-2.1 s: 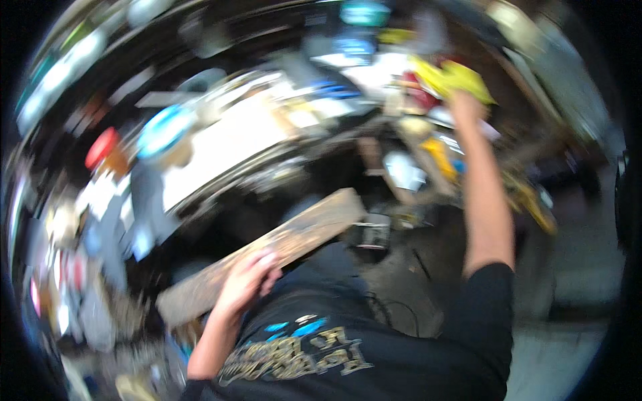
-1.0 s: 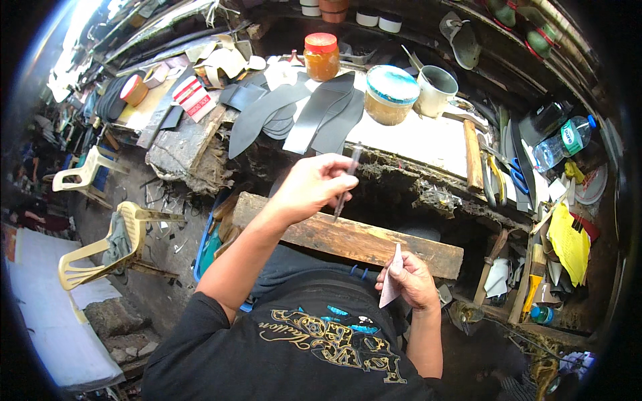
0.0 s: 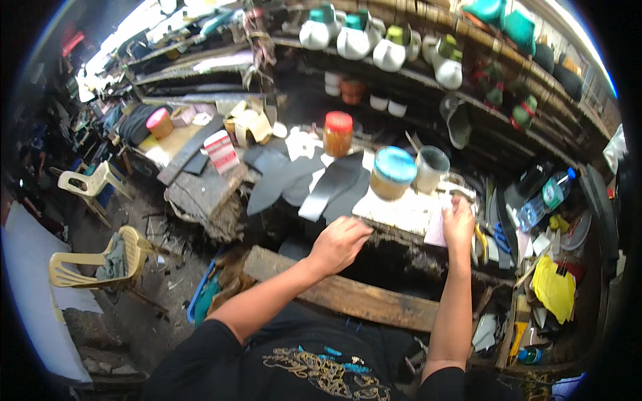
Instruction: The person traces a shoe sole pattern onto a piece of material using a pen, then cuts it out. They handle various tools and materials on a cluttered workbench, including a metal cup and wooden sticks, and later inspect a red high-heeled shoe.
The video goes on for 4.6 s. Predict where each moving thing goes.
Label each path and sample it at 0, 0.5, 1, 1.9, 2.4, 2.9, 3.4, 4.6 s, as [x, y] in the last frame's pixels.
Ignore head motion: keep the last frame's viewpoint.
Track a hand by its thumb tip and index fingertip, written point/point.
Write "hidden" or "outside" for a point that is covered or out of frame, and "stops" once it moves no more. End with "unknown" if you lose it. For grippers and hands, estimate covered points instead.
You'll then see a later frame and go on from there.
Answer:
wooden plank: [346, 294] [343, 295] [352, 290] [351, 290] [356, 289] [359, 294] [359, 274] [454, 334]
pen: [386, 222] [403, 209] stops
red shoe on a green last: [524, 112] [524, 112] [524, 112] [552, 214] [326, 285] [284, 262] [237, 292] [359, 305]
left hand: [364, 237]/[366, 231] [301, 245]/[295, 246] [327, 307]/[348, 273] [349, 303]/[355, 264] [281, 253]/[306, 251] [292, 296]/[285, 243] [246, 293]/[255, 256] [332, 312]/[343, 285]
right hand: [446, 211]/[453, 203] [373, 310]/[379, 280] [398, 285]/[406, 257] [562, 275]/[554, 253] [373, 295]/[354, 295] [325, 285]/[339, 267] [387, 310]/[404, 292] [459, 331]/[455, 337]

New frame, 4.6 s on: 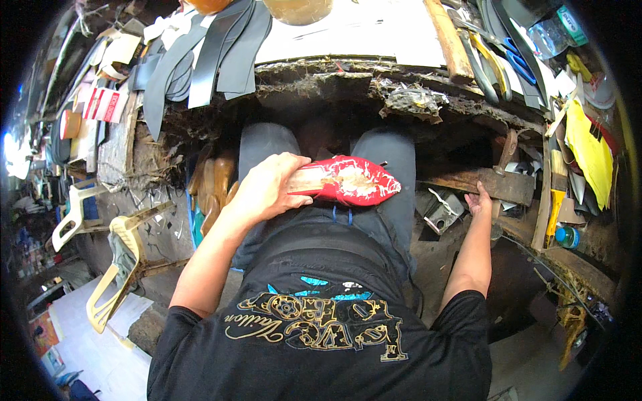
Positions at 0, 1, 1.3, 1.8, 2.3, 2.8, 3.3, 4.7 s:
red shoe on a green last: [336, 181] [320, 162] [298, 180] [297, 184] [303, 188] [319, 171] [302, 173] [306, 180]
left hand: [307, 202]/[306, 162] [281, 140]/[304, 104] [248, 157]/[271, 128] [250, 167]/[269, 150] [256, 177]/[272, 164] [276, 156]/[281, 150] [257, 165]/[265, 157] [206, 106]/[198, 110]
right hand: [478, 177]/[475, 183] [327, 215]/[326, 159] [327, 223]/[320, 157] [330, 220]/[320, 155] [338, 223]/[326, 161] [342, 189]/[325, 165] [339, 195]/[321, 146] [335, 201]/[328, 157]

